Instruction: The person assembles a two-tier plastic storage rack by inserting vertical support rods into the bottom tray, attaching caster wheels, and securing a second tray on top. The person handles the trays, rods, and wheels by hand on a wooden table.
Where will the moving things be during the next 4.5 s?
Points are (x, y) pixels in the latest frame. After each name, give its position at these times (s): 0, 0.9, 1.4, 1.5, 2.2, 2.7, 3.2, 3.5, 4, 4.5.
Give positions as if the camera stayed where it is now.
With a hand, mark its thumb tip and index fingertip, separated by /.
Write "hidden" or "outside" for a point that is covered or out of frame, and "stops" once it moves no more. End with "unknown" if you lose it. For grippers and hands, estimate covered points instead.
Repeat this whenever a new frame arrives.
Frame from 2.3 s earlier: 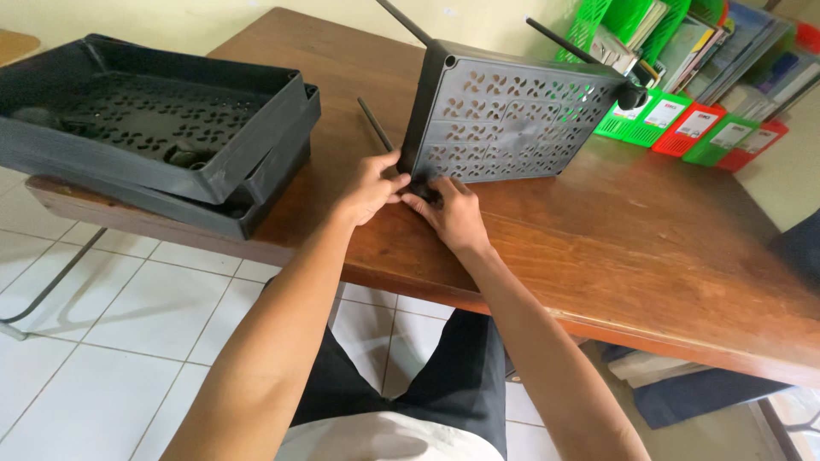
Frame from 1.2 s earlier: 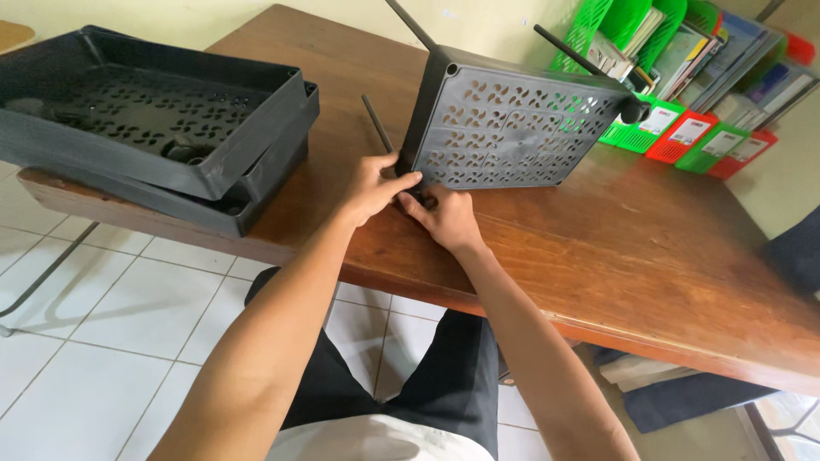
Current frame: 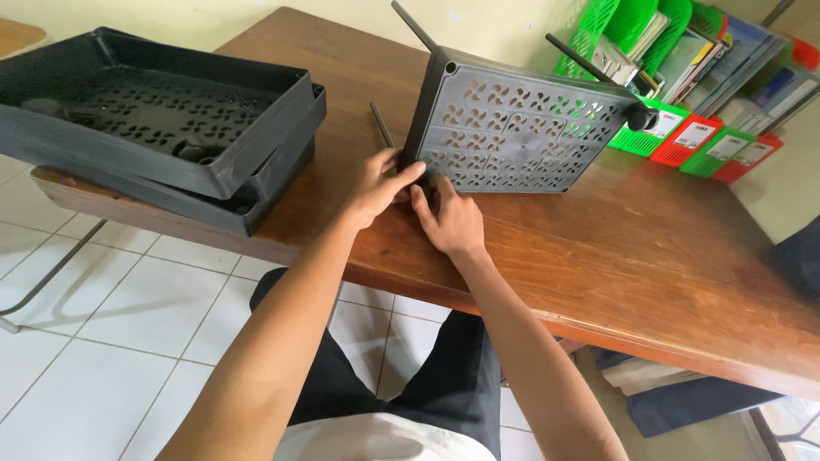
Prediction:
black perforated tray with support rods: (512, 132) (512, 137) (512, 139) (509, 144) (499, 143) (499, 155) stops
black caster wheel: (424, 190) (404, 200) (412, 198) (414, 197) (381, 203) stops
black caster wheel: (197, 151) (197, 151) (197, 151) (197, 151) (197, 151) (197, 151) (197, 151) (182, 143) (155, 128) (181, 143)
left hand: (418, 168)/(414, 162) (419, 169)/(407, 159) (412, 178)/(406, 159) (412, 178)/(402, 155) (391, 170)/(392, 150) (403, 194)/(406, 171) (335, 143)/(329, 103) (255, 123)/(247, 91) (133, 137)/(141, 127) (143, 146)/(143, 153)
right hand: (413, 195)/(432, 190) (393, 217)/(420, 198) (399, 203)/(420, 190) (403, 200)/(421, 191) (417, 198)/(429, 190) (434, 198)/(439, 183) (393, 117)/(393, 90) (265, 108)/(267, 83) (153, 148)/(163, 138) (171, 168)/(170, 154)

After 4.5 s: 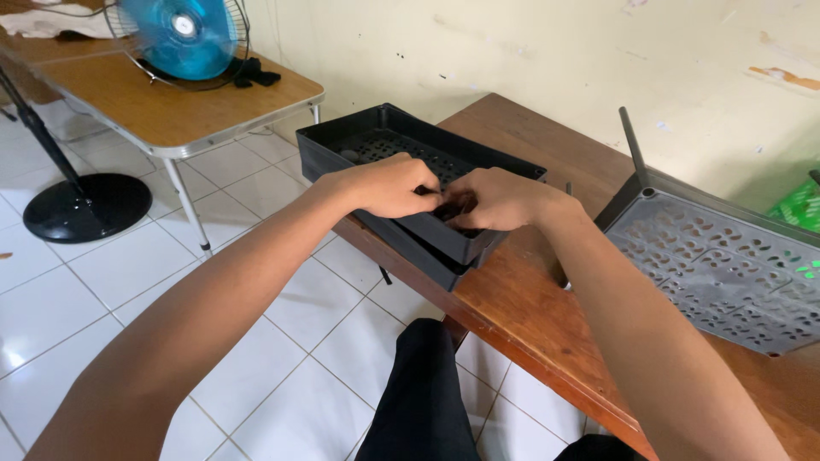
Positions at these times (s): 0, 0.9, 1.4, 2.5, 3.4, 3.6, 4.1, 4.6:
black perforated tray with support rods: (724, 266) (724, 266) (724, 266) (763, 292) (769, 280) stops
black caster wheel: (451, 202) (594, 183) (731, 299) (726, 273) (724, 267) (727, 253) (728, 257) (735, 253)
left hand: (434, 203)/(425, 205) (589, 200)/(604, 157) (708, 313)/(738, 279) (695, 262)/(722, 219) (695, 254)/(729, 225) (701, 259)/(729, 226) (700, 256)/(730, 224) (695, 255)/(726, 222)
right hand: (450, 224)/(441, 209) (594, 208)/(613, 167) (730, 305)/(771, 289) (721, 281)/(776, 264) (719, 295)/(753, 276) (717, 282)/(761, 267) (718, 266)/(769, 261) (719, 258)/(770, 263)

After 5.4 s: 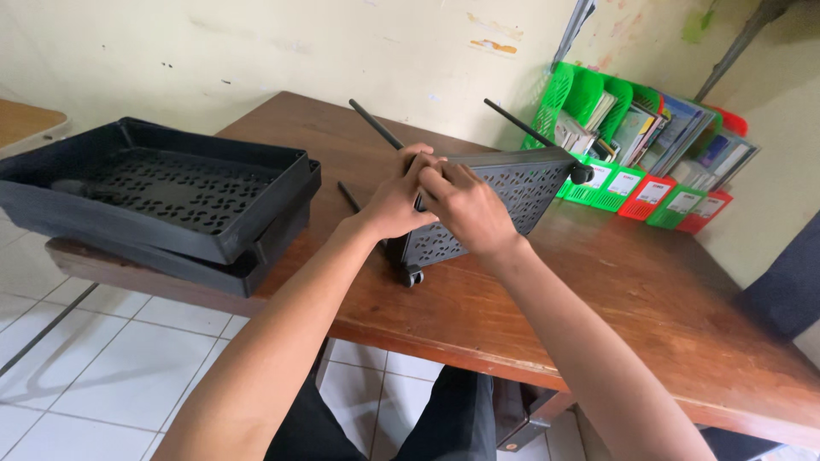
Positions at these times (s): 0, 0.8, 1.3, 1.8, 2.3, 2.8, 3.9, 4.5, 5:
black perforated tray with support rods: (489, 205) (494, 192) (490, 203) (487, 202) (490, 193) (483, 196) (485, 194) (483, 189) (459, 196)
black caster wheel: (429, 192) (434, 183) (424, 188) (436, 181) (425, 184) (423, 187) (434, 175) (438, 184) (347, 146)
left hand: (438, 213)/(437, 159) (433, 209)/(437, 158) (428, 202)/(435, 161) (422, 159)/(429, 155) (426, 199)/(437, 158) (434, 209)/(437, 163) (437, 195)/(436, 153) (423, 207)/(414, 142) (394, 185)/(381, 127)
right hand: (421, 190)/(431, 181) (423, 201)/(460, 168) (414, 198)/(443, 186) (420, 160)/(444, 176) (419, 188)/(442, 168) (452, 148)/(443, 174) (429, 166)/(449, 171) (433, 186)/(448, 181) (510, 194)/(531, 179)

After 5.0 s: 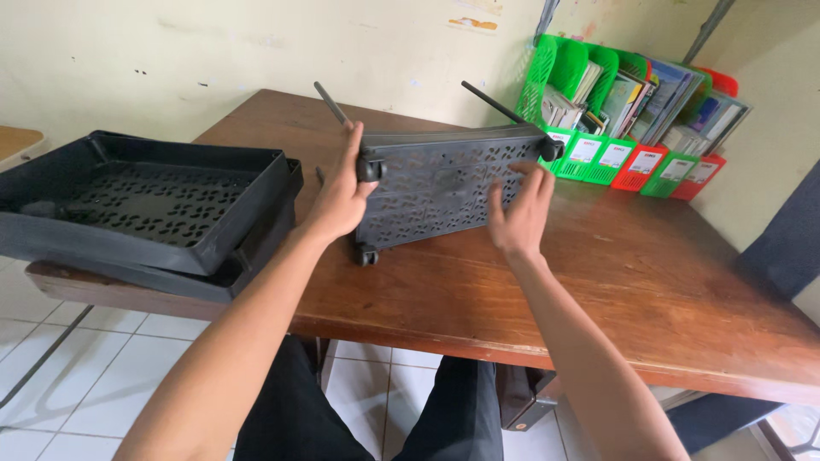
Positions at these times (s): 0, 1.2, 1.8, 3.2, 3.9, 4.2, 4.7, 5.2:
black perforated tray with support rods: (446, 187) (430, 182) (430, 203) stops
black caster wheel: (41, 209) (41, 209) (41, 209) (44, 204) (69, 198) (119, 191) (272, 152) (498, 209)
left hand: (378, 179)/(359, 120) (346, 172)/(327, 154) (291, 177)/(284, 160) (11, 210)/(6, 232) (54, 210)/(64, 213) (101, 199)/(110, 199) (259, 165)/(256, 164) (481, 216)/(478, 201)
right hand: (496, 181)/(516, 164) (525, 188)/(547, 157) (358, 176)/(360, 146) (68, 214)/(67, 200) (92, 208)/(89, 200) (130, 188)/(127, 180) (275, 143)/(276, 130) (493, 198)/(504, 194)

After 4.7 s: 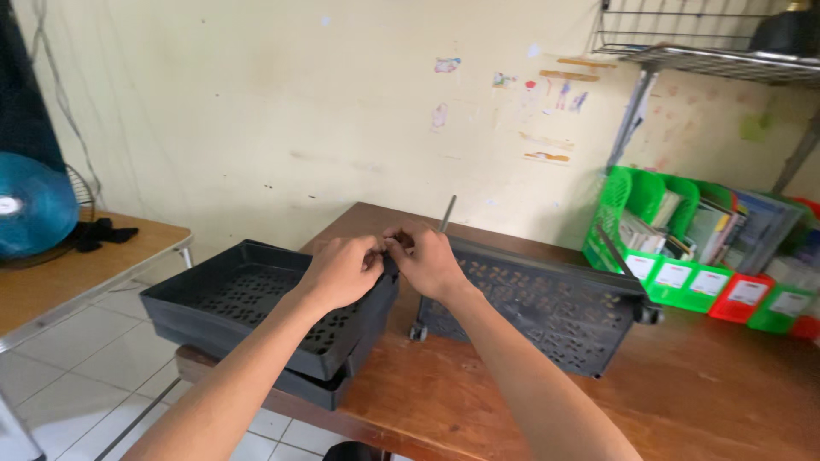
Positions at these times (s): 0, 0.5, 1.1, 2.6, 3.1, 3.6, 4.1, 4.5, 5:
black perforated tray with support rods: (532, 310) (532, 310) (498, 282) (486, 284) (489, 279) (489, 280) (484, 283) (483, 293) (486, 292)
black caster wheel: (388, 250) (580, 305) (598, 355) (582, 365) (584, 357) (584, 361) (585, 360) (592, 369) (589, 372)
left hand: (379, 260)/(374, 258) (565, 310)/(561, 296) (512, 276)/(569, 255) (554, 262)/(568, 243) (557, 268)/(570, 246) (562, 280)/(564, 246) (556, 257)/(538, 248) (558, 259)/(536, 267) (559, 266)/(539, 265)
right hand: (393, 243)/(392, 233) (576, 295)/(585, 291) (592, 359)/(598, 348) (588, 372)/(596, 361) (573, 368)/(580, 344) (571, 369)/(588, 353) (573, 372)/(591, 358) (575, 376)/(593, 361) (573, 382)/(593, 369)

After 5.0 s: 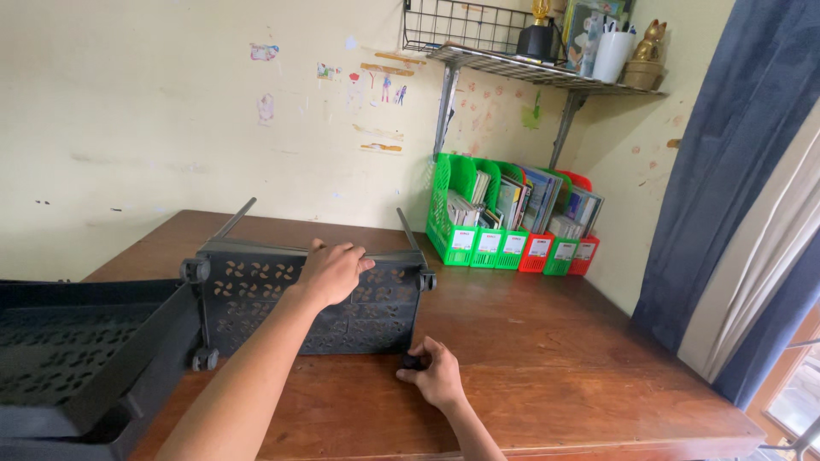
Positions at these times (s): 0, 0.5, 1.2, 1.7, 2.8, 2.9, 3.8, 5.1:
black perforated tray with support rods: (310, 301) (309, 306) (305, 301) (306, 300) (350, 246) (343, 241) (310, 283) (309, 280)
black caster wheel: (415, 362) (418, 358) (413, 364) (411, 361) (464, 211) (446, 177) (391, 196) (379, 191)
left hand: (369, 263)/(357, 264) (380, 265)/(362, 249) (371, 262)/(358, 250) (373, 265)/(357, 251) (293, 185)/(301, 194) (271, 197)/(286, 205) (366, 187)/(374, 157) (366, 176)/(354, 187)
right hand: (400, 376)/(418, 358) (412, 345)/(418, 345) (406, 372)/(415, 357) (406, 372)/(410, 350) (445, 211)/(460, 193) (426, 174)/(441, 157) (370, 193)/(395, 184) (382, 206)/(392, 179)

